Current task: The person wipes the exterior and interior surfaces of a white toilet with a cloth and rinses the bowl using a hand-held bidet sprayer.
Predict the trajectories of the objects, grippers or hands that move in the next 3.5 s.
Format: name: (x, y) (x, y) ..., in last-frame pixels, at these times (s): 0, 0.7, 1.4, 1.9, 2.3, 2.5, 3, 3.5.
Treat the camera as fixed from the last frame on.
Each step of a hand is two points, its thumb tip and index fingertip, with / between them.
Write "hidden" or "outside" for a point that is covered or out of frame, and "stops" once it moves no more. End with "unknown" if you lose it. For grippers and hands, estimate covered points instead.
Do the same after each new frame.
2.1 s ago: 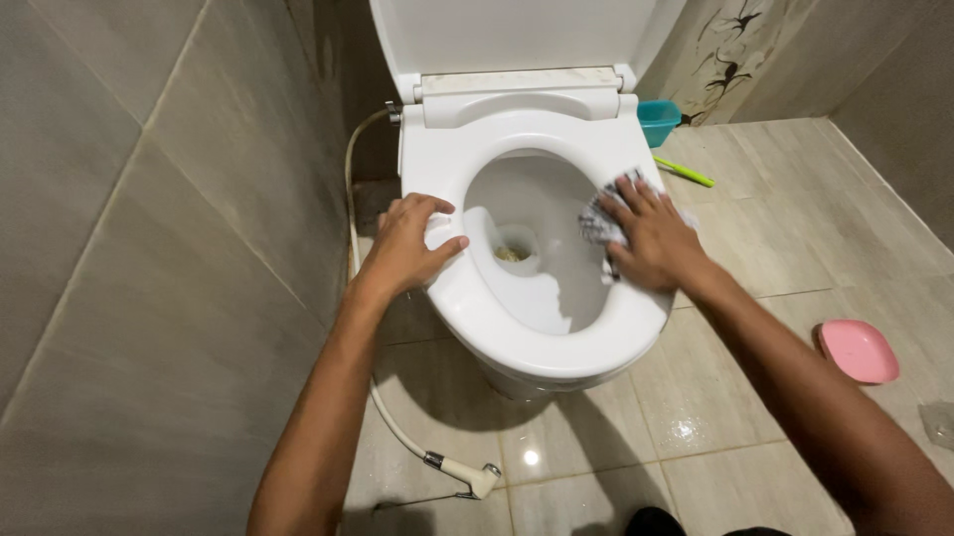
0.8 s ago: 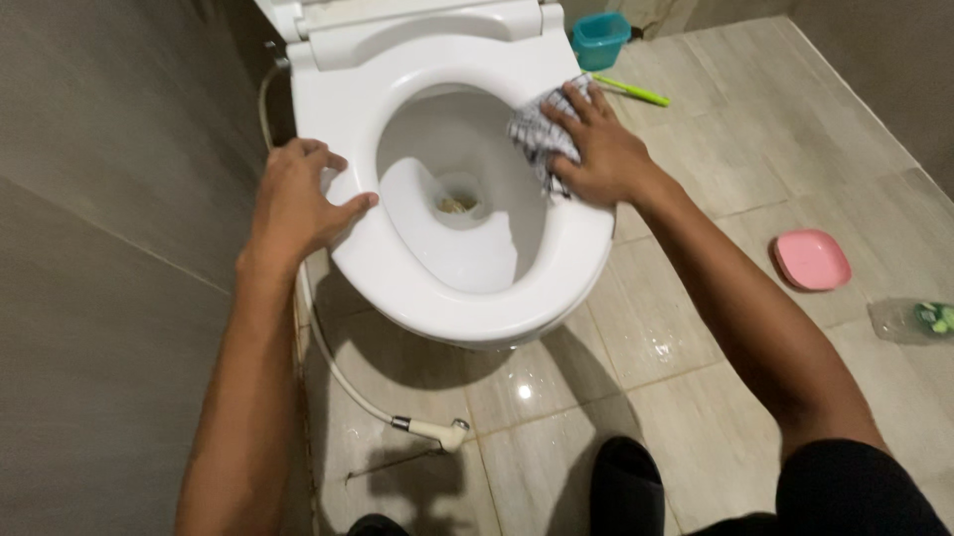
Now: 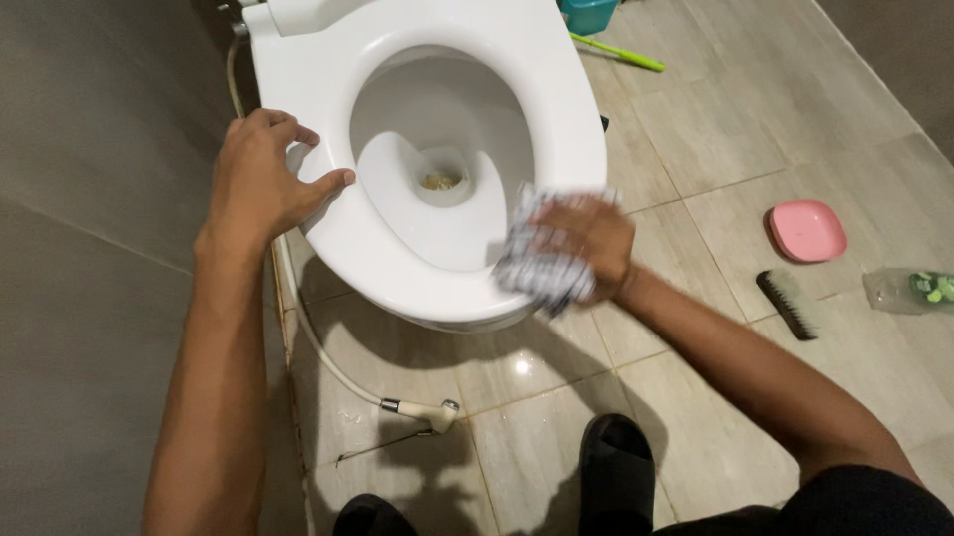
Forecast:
black and white checkered cloth: (546, 253) (533, 270) (560, 70) (550, 218) (523, 294) (595, 152) (553, 215) (615, 180)
white toilet seat: (438, 156) (438, 156) (438, 156) (438, 156) (438, 156) (438, 156) (430, 149) (444, 136)
left hand: (347, 185)/(309, 143) (347, 187)/(311, 148) (348, 190)/(310, 148) (349, 190)/(305, 144) (348, 186)/(304, 143) (344, 186)/(307, 144) (479, 328)/(481, 246) (483, 294)/(490, 236)
right hand: (546, 287)/(530, 236) (535, 314)/(517, 260) (581, 75)/(560, 69) (543, 258)/(524, 207) (511, 307)/(503, 290) (601, 195)/(581, 141) (572, 264)/(554, 208) (607, 218)/(607, 162)

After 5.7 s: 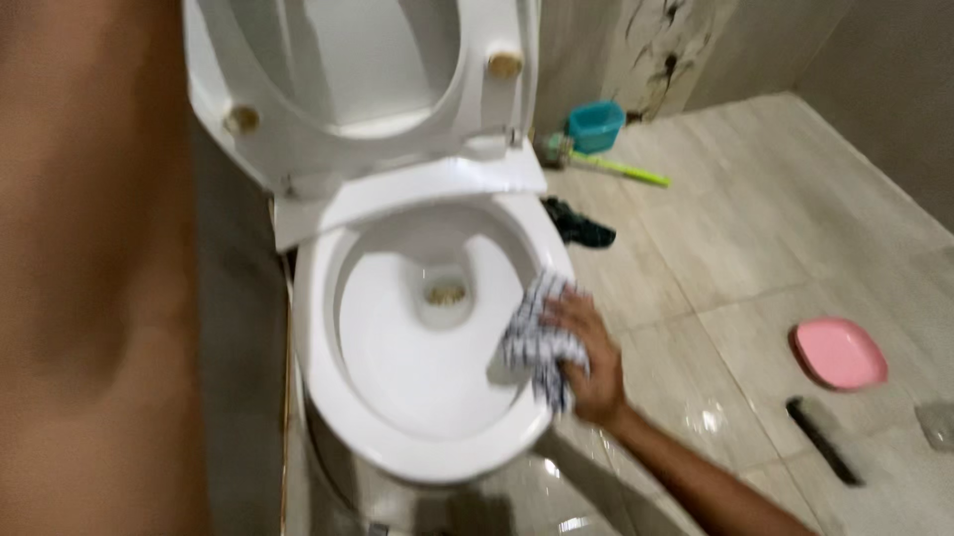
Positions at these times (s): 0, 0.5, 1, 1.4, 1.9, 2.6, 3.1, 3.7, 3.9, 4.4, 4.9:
black and white checkered cloth: (543, 337) (539, 276) (490, 506) (353, 447) (328, 347) (332, 397) (524, 495) (556, 279) (575, 332) (563, 446) (479, 512)
right hand: (555, 348)/(544, 319) (558, 293)/(535, 263) outside/(474, 481) (364, 504)/(326, 442) (335, 384)/(299, 330) (333, 447)/(304, 392) (528, 517)/(517, 470) (564, 297)/(550, 266) (586, 361)/(575, 324) (584, 507)/(559, 426) outside

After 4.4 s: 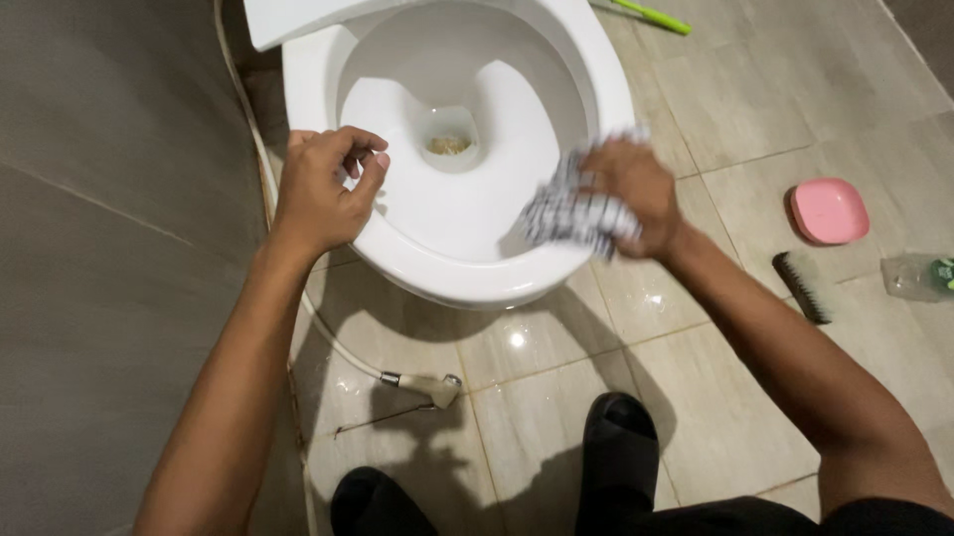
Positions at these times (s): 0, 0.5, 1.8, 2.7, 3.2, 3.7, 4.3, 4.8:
black and white checkered cloth: (578, 205) (495, 283) (294, 106) (321, 175) (342, 229) (252, 305) (295, 282) (213, 257)
cream hand-held bidet sprayer: (426, 387) (426, 387) (426, 387) (426, 387) (426, 387) (403, 413) (369, 329) (334, 290)
left hand: (385, 159)/(382, 154) (378, 161)/(376, 161) (248, 137)/(262, 135) (289, 82)/(354, 25) (312, 231)/(342, 184) (234, 346)/(259, 295) (302, 315)/(300, 299) (227, 296)/(223, 283)
right hand: (600, 248)/(571, 194) (503, 306)/(494, 303) (327, 116)/(288, 80) unknown

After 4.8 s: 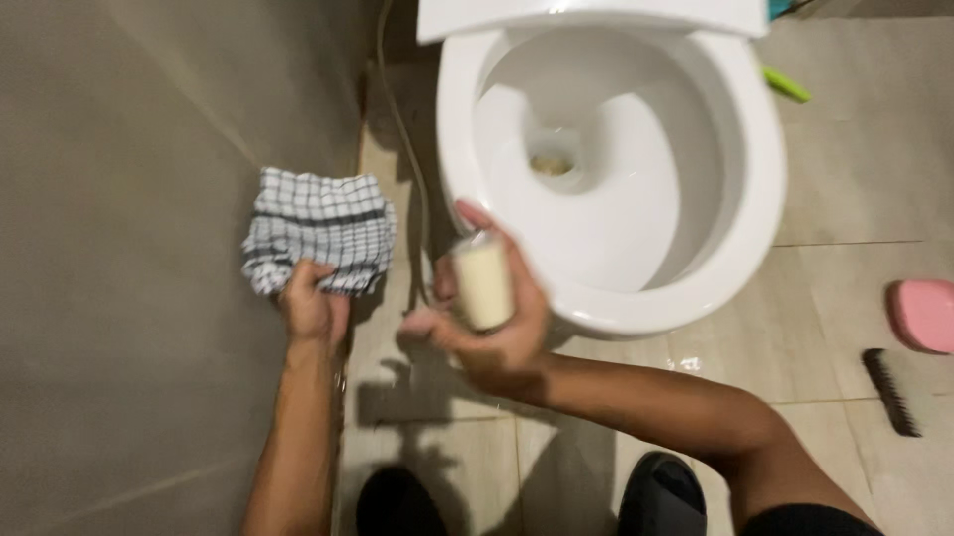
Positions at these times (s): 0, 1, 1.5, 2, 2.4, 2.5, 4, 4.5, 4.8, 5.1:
black and white checkered cloth: (319, 229) (341, 224) (339, 207) (337, 200) (336, 202) (311, 191) (68, 375) (95, 325) (143, 376) (150, 412)
cream hand-held bidet sprayer: (480, 286) (628, 291) (674, 348) (812, 295) (814, 273) (820, 280) outside outside outside outside
left hand: (323, 268)/(322, 255) (345, 274)/(338, 234) (349, 257)/(344, 204) (347, 250)/(342, 227) (340, 253)/(336, 210) (316, 246)/(312, 201) (75, 508)/(63, 521) (96, 480)/(117, 434) (175, 511)/(177, 497) outside
right hand: (434, 320)/(464, 225) (589, 281)/(584, 261) (629, 346)/(621, 330) (775, 277)/(769, 254) (781, 250)/(779, 230) (785, 257)/(784, 232) unknown

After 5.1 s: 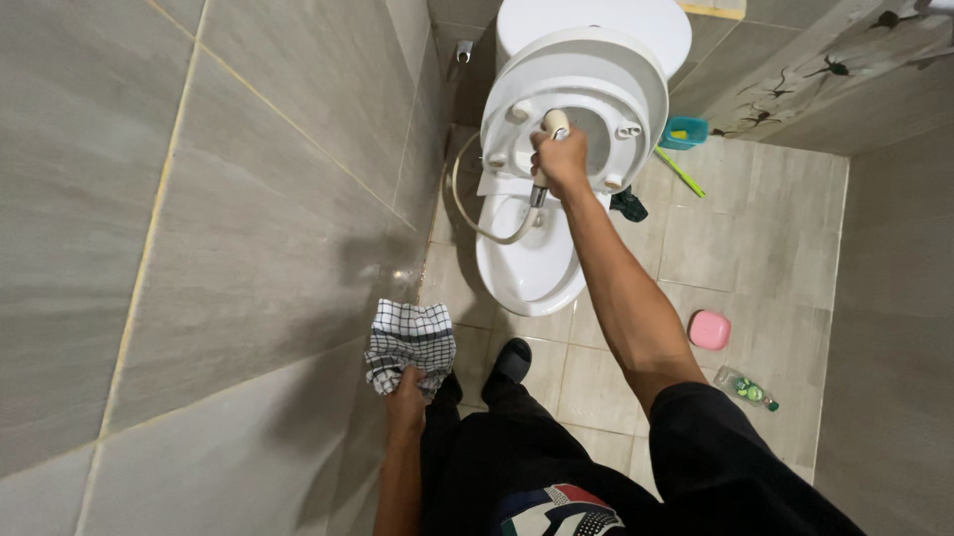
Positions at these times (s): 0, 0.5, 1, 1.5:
cream hand-held bidet sprayer: (552, 146) (544, 208) (548, 273) (510, 339)
left hand: (417, 371)/(417, 374) (419, 376)/(418, 378) (421, 367)/(419, 362) (392, 365)/(391, 359)
right hand: (534, 135)/(539, 128) (530, 198)/(533, 194) (533, 263)/(539, 255) (497, 327)/(503, 319)

